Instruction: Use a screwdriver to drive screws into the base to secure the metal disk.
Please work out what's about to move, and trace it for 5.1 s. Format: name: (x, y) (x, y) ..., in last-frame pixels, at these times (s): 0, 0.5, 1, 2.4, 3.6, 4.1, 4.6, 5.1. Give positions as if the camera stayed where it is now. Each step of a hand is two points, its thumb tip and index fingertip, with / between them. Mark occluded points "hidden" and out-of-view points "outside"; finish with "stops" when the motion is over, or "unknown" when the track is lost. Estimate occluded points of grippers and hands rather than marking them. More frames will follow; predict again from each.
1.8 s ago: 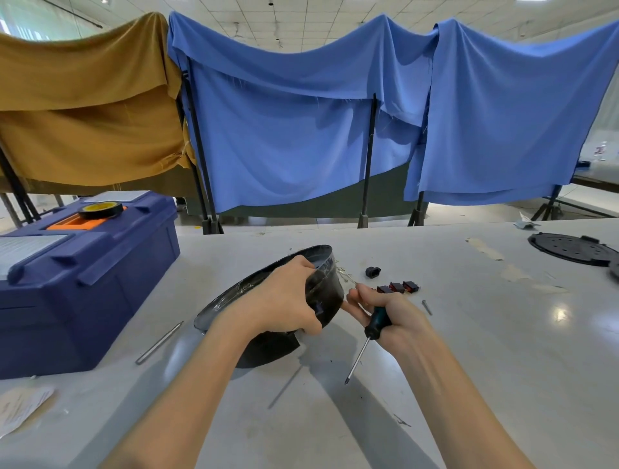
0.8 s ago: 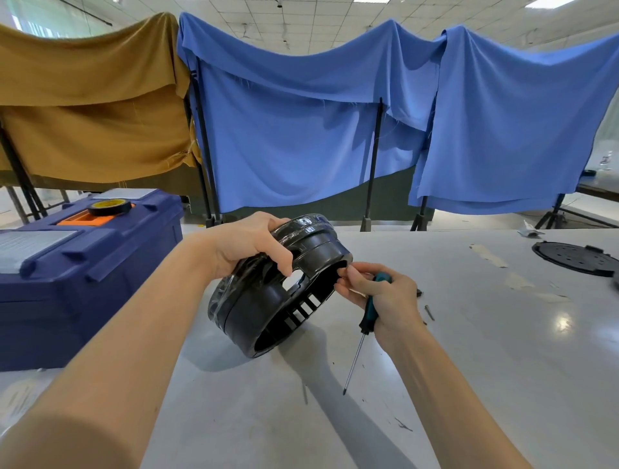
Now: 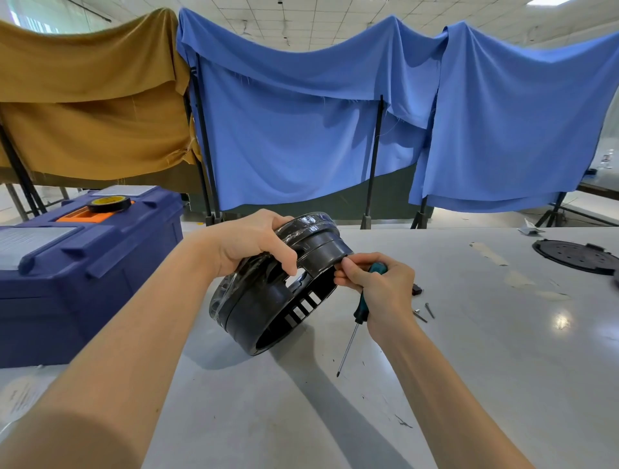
round black base with perforated metal disk: (280, 284) (281, 285) (282, 285) (284, 287) (292, 295) (295, 304) (287, 320) (290, 325)
teal-handled screwdriver: (360, 318) (346, 318) (356, 325) (371, 312) (364, 330) (378, 342) (388, 369) (396, 365)
left hand: (292, 277)/(310, 251) (293, 277)/(308, 253) (296, 278)/(311, 252) (301, 281)/(321, 255) (326, 288)/(333, 263) (342, 312)/(343, 264) (336, 365)/(335, 333) (340, 395)/(347, 337)
right hand: (342, 263)/(345, 261) (340, 264)/(344, 263) (344, 268)/(349, 260) (349, 269)/(351, 265) (357, 280)/(360, 273) (360, 304)/(356, 291) (361, 333)/(354, 336) (364, 335)/(378, 331)

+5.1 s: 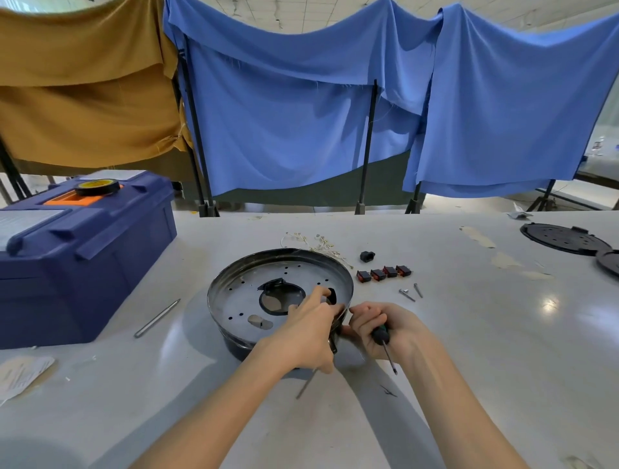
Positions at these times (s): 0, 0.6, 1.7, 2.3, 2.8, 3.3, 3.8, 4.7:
teal-handled screwdriver: (383, 339) (392, 324) (372, 271) (366, 269) (343, 265) (339, 262) (352, 260) (350, 263)
left hand: (329, 368)/(337, 315) (327, 369)/(338, 312) (345, 319)/(346, 294) (345, 318)/(344, 294) (343, 308)/(344, 281) (353, 284)/(352, 285) (356, 266)/(357, 263) (347, 266)/(358, 266)
right hand: (353, 312)/(366, 308) (368, 297)/(358, 302) (402, 214)/(386, 238) (390, 208)/(375, 235) (347, 222)/(335, 227) (335, 228)/(328, 215) (325, 230)/(370, 234) (340, 233)/(336, 223)

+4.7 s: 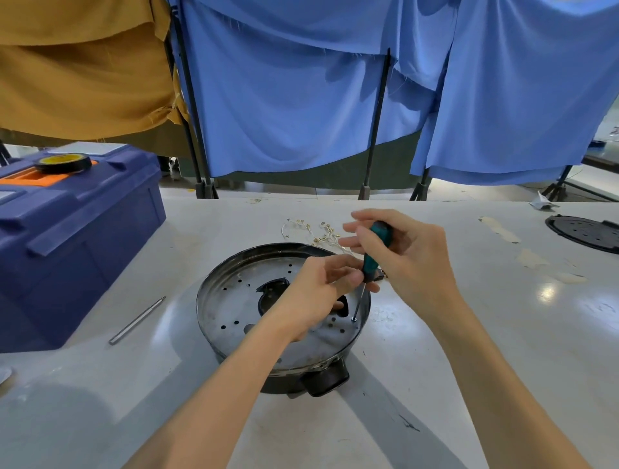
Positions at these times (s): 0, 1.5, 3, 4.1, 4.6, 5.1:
left hand: (364, 271)/(378, 272) (375, 272)/(377, 259) (364, 269)/(376, 260) (369, 268)/(379, 266) stops
right hand: (358, 231)/(354, 218) (358, 230)/(370, 218) (338, 230)/(371, 229) (368, 222)/(361, 209) (360, 223)/(358, 213) (360, 230)/(353, 219)

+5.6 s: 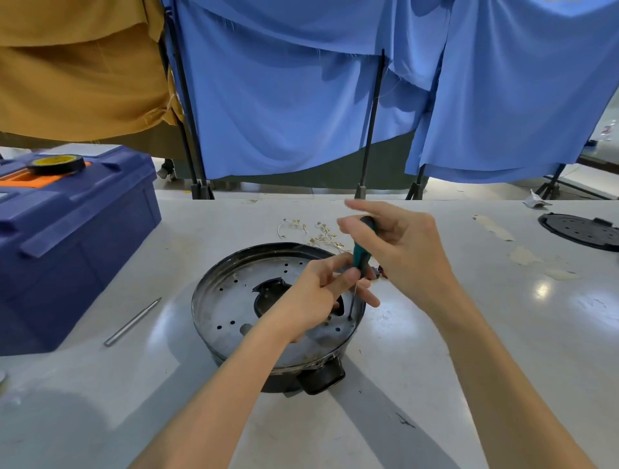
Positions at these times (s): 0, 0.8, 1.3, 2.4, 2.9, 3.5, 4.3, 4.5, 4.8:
round black base with perforated metal disk: (279, 316) (279, 316) (279, 316) (279, 316) (279, 316) (278, 315) (298, 334) (298, 336) (290, 344)
teal-handled screwdriver: (360, 264) (360, 266) (356, 264) (367, 265) (448, 242) (389, 311) (400, 303) (403, 288) (395, 296)
small silver screw: (349, 319) (350, 318) (350, 318) (350, 318) (348, 319) (348, 319) (352, 377) (351, 381) (324, 406)
left hand: (358, 268)/(372, 272) (362, 266)/(373, 264) (356, 267)/(372, 269) (367, 272)/(377, 275) (351, 306)/(346, 298) (345, 311)/(337, 303) (335, 300)/(307, 283) (337, 303)/(316, 289) (334, 319)/(322, 301)
right hand: (347, 222)/(344, 212) (350, 224)/(346, 218) (346, 213)/(339, 215) (356, 217)/(369, 229) (439, 184)/(441, 202) (362, 287)/(370, 294) (383, 301)/(393, 299) (364, 273)/(379, 286) (372, 293)/(389, 285)

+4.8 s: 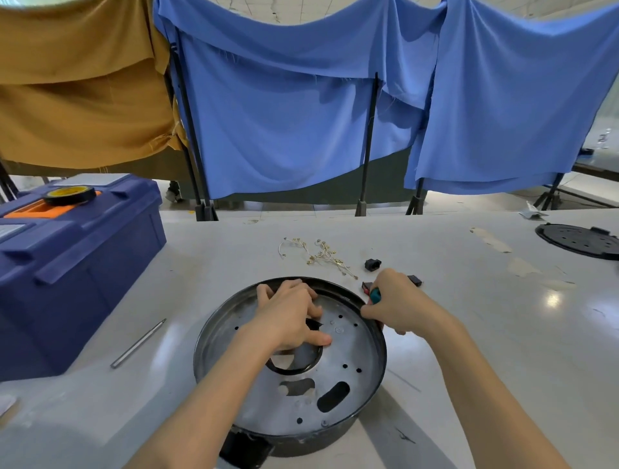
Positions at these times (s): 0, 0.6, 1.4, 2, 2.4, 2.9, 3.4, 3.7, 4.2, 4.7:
teal-handled screwdriver: (392, 311) (435, 311) (427, 321) (406, 328) (421, 337) (411, 325) (405, 334) (403, 338) stops
small silver screw: (324, 424) (307, 432) stops
small silver screw: hidden hidden hidden hidden (376, 312) (354, 293) (360, 328) hidden hidden hidden
left hand: (333, 336)/(321, 318) (354, 351)/(330, 319) (354, 351)/(329, 322) (353, 348)/(330, 319) (353, 351)/(330, 322) (364, 298)/(362, 285) (357, 317)/(359, 320) (360, 319)/(361, 322) (367, 321)/(364, 315) (363, 332)/(364, 329)
right hand: (369, 309)/(384, 301) (414, 304)/(416, 305) (409, 311)/(413, 309) (382, 312)/(381, 312) (382, 312)/(381, 318) (353, 301)/(359, 301) (355, 293)/(355, 299) (354, 294)/(358, 308) (354, 295)/(359, 313) (354, 293)/(363, 313)

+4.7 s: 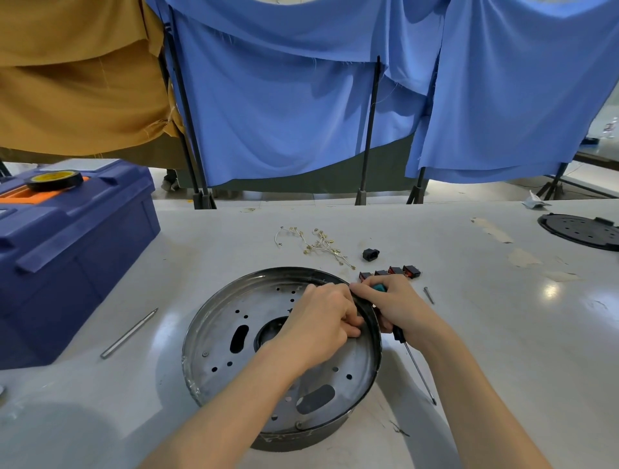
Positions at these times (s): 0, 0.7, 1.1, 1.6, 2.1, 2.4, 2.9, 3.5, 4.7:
round black base with perforated metal disk: (281, 356) (281, 356) (281, 356) (282, 356) (281, 351) (282, 353) (285, 351) (286, 347) (271, 323)
teal-handled screwdriver: (399, 335) (410, 338) (416, 343) (410, 340) (402, 331) (401, 333) (401, 330) (404, 328) (421, 338)
left hand: (358, 323)/(359, 320) (353, 325)/(355, 324) (342, 320)/(354, 302) (347, 331)/(336, 316) (348, 324)/(360, 298) (346, 321)/(355, 309) (367, 326)/(360, 318) (377, 387)/(358, 342) (336, 349)/(364, 285)
right hand: (350, 283)/(359, 303) (352, 276)/(357, 312) (360, 275)/(360, 320) (359, 310)/(370, 320) (360, 300)/(369, 299) (362, 304)/(371, 297) (365, 302)/(374, 298) (373, 303)/(381, 291) (384, 304)/(389, 312)

